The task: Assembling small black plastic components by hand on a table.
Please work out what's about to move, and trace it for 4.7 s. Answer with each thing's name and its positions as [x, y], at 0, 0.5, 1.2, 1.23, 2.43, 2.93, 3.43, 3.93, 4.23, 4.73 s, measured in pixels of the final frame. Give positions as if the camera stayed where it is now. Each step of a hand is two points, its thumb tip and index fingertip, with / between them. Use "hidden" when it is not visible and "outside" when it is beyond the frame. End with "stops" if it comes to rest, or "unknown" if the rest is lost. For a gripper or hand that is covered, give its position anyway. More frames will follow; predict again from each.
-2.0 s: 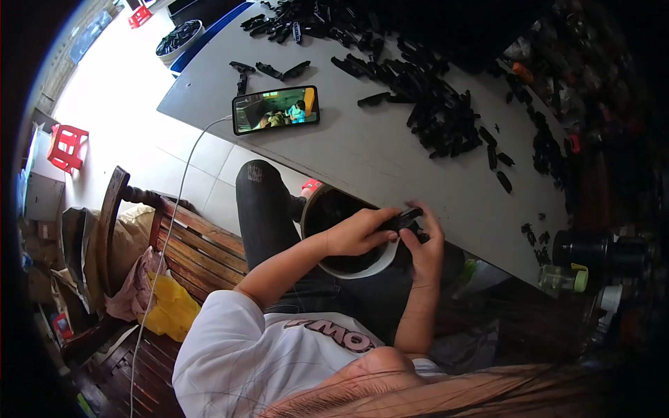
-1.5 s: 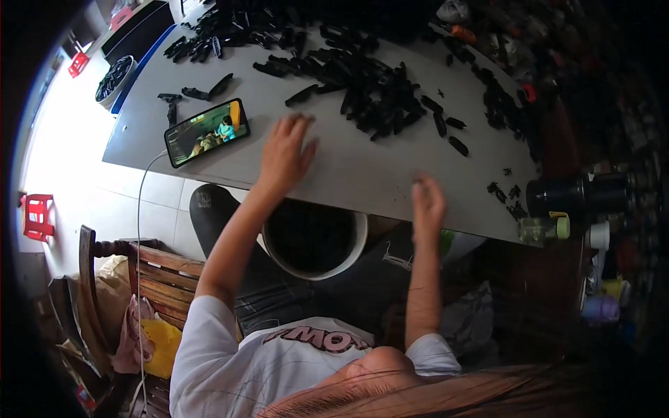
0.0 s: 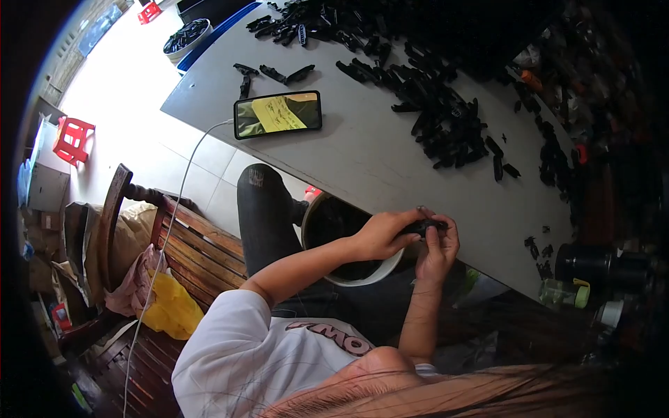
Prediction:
black plastic clip: [420, 227] [419, 221] [401, 219] [402, 220] hidden [401, 241] [412, 244] hidden hidden hidden
bunch of long black plastic parts: [452, 139] [452, 139] [452, 139] [452, 139] [452, 139] [452, 139] [452, 139] [452, 139] [458, 138] [415, 154]
left hand: [417, 239]/[428, 215] [411, 238]/[416, 218] [392, 234]/[397, 214] [391, 235]/[397, 215] [382, 229]/[379, 235] [383, 247]/[390, 230] [396, 257]/[399, 241] [443, 180]/[453, 148] [456, 168]/[469, 140] [415, 190]/[434, 162]
right hand: [430, 227]/[436, 217] [421, 222]/[428, 208] [406, 228]/[415, 219] [406, 228]/[415, 219] [388, 251]/[392, 258] [417, 245]/[413, 244] [410, 250]/[423, 236] [510, 186]/[514, 180] [484, 152]/[487, 135] [438, 173]/[446, 154]

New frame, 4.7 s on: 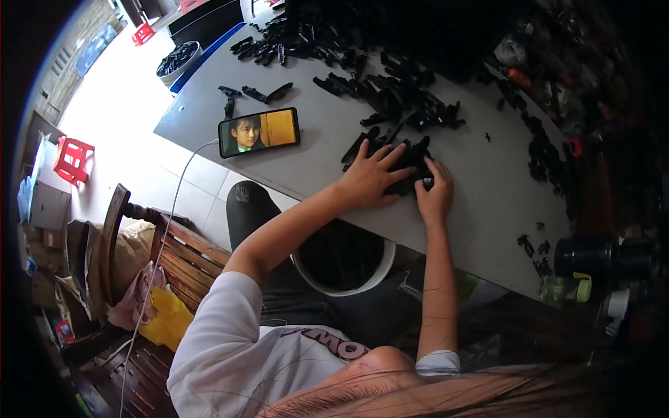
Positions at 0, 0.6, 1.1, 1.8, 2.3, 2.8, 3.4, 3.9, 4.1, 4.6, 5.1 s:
black plastic clip: hidden hidden [358, 199] [367, 229] hidden hidden hidden hidden hidden hidden hidden
black plastic clip: hidden hidden [354, 177] [354, 177] [358, 184] [362, 190] [381, 237] hidden hidden hidden hidden
black plastic cover: hidden hidden [390, 184] [390, 184] [390, 184] [394, 206] [390, 238] hidden hidden hidden hidden
black plastic cover: hidden hidden [419, 193] [419, 193] [419, 193] [419, 193] [419, 193] [425, 195] [430, 205] [397, 233] hidden
black plastic clip: hidden hidden hidden hidden hidden hidden [374, 176] [379, 184] [381, 187] [384, 223] hidden
left hand: [397, 196]/[413, 167] [357, 193]/[356, 181] [356, 209]/[351, 194] [361, 247]/[364, 228] [357, 202]/[353, 182] [364, 205]/[356, 191] [377, 251]/[386, 232] [368, 184]/[373, 174] [378, 200]/[375, 187] [384, 238]/[387, 220] [355, 178]/[362, 164]
right hand: [420, 178]/[426, 158] [406, 215]/[402, 193] [402, 217]/[394, 197] [372, 232]/[386, 222] [385, 212]/[389, 199] [395, 211]/[402, 199] [385, 240]/[396, 223] [422, 199]/[435, 191] [422, 211]/[435, 192] [394, 230]/[406, 217] [443, 191]/[448, 193]

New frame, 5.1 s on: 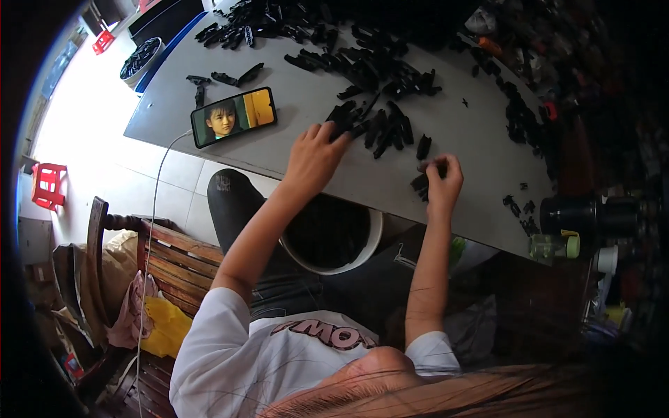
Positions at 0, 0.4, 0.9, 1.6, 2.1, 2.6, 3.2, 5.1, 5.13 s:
black plastic cover: [423, 147] [434, 153] [367, 206] [376, 214] hidden hidden hidden hidden hidden
black plastic clip: hidden [328, 136] [334, 161] [359, 204] [352, 218] hidden hidden hidden hidden
black plastic clip: hidden hidden [359, 131] [359, 131] [359, 131] [371, 153] [387, 182] hidden hidden
left hand: [341, 152]/[347, 138] [316, 152]/[318, 140] [325, 160]/[325, 163] [355, 220]/[357, 200] [344, 229]/[342, 213] [369, 155]/[372, 145] [383, 197]/[384, 176] [372, 192]/[373, 189] [372, 192]/[372, 189]
right hand: [429, 159]/[434, 160] [430, 159]/[442, 152] [368, 210]/[363, 192] [359, 218]/[370, 187] [356, 223]/[362, 210] [411, 147]/[416, 139] [397, 188]/[401, 184] [504, 113]/[514, 111] [504, 113]/[513, 110]

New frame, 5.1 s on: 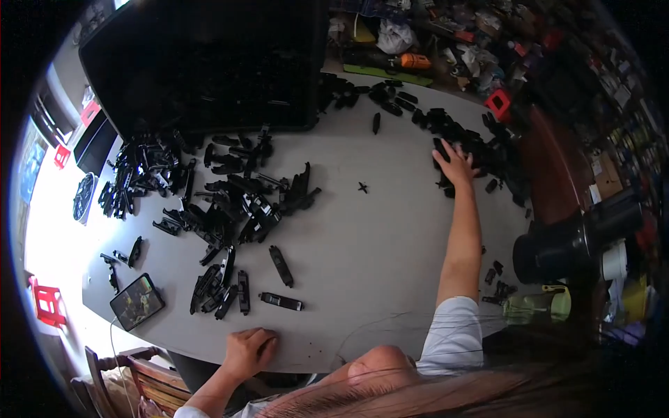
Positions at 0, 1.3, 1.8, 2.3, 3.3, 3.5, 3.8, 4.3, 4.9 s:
bunch of short black plastic parts: [455, 162] [284, 307] stops
black plastic clip: [281, 301] hidden [261, 363] [251, 364] hidden hidden hidden hidden hidden
black plastic cover: hidden hidden [289, 330] [289, 330] [289, 330] [297, 327] [308, 323] [270, 382] [267, 385]
left hand: [272, 342]/[272, 339] [268, 323]/[273, 312] [265, 371]/[257, 353] [261, 379]/[254, 354] [269, 368]/[263, 347] [243, 296]/[235, 289] [239, 306]/[237, 295] [263, 369]/[257, 346] [270, 386]/[248, 355]
right hand: [432, 152]/[445, 140] [327, 336]/[319, 326] [296, 366]/[299, 355] [264, 386]/[252, 372] [297, 370]/[298, 359] [293, 332]/[307, 323] [313, 323]/[320, 308] [273, 374]/[263, 362] [268, 376]/[273, 373]

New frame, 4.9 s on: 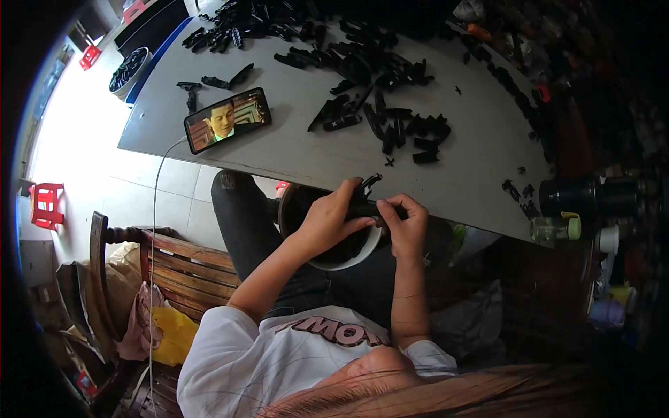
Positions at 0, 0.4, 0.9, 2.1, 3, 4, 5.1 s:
black plastic clip: [365, 188] [373, 212] hidden hidden hidden hidden hidden
black plastic clip: [342, 123] [342, 123] hidden [380, 206] hidden hidden hidden
black plastic cover: [425, 158] [425, 158] [425, 158] [391, 203] hidden hidden hidden
black plastic clip: hidden hidden hidden [322, 109] [339, 151] hidden hidden
black plastic cover: hidden hidden hidden [428, 147] [382, 176] hidden hidden
black plastic clip: hidden hidden hidden hidden [339, 107] [338, 107] [373, 185]
left hand: [369, 221]/[359, 182] [359, 230]/[364, 209] [353, 138]/[346, 120] [376, 215]/[381, 198] [341, 163]/[335, 150] [349, 137]/[350, 120] [366, 203]/[370, 177]
right hand: [380, 201]/[381, 203] [377, 206]/[388, 198] [425, 173]/[430, 161] [384, 207]/[393, 185] [389, 172]/[397, 157] [385, 162]/[397, 152] [376, 191]/[385, 161]

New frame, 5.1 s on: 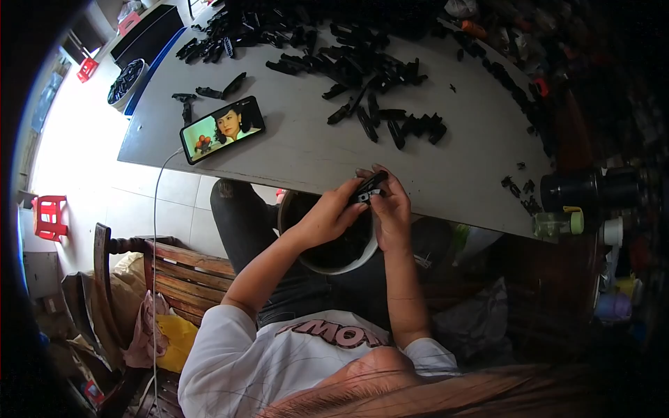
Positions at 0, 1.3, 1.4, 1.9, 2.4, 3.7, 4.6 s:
black plastic clip: [341, 114] [351, 156] [360, 162] [373, 192] [380, 188] hidden hidden
black plastic cover: [396, 134] [369, 169] [365, 176] [382, 197] [390, 194] hidden hidden
black plastic clip: hidden hidden hidden [372, 132] [372, 132] [361, 158] hidden
black plastic cover: hidden hidden hidden hidden [409, 124] [370, 186] hidden
left hand: [362, 206]/[365, 180] [356, 177]/[346, 151] [365, 185]/[355, 161] [367, 209]/[366, 200] [376, 207]/[373, 199] [360, 170]/[362, 162] [333, 194]/[346, 177]
right hand: [371, 194]/[379, 164] [389, 163]/[377, 162] [382, 168]/[371, 168] [368, 198]/[375, 186] [379, 193]/[386, 183] [368, 201]/[369, 179] [372, 207]/[374, 195]

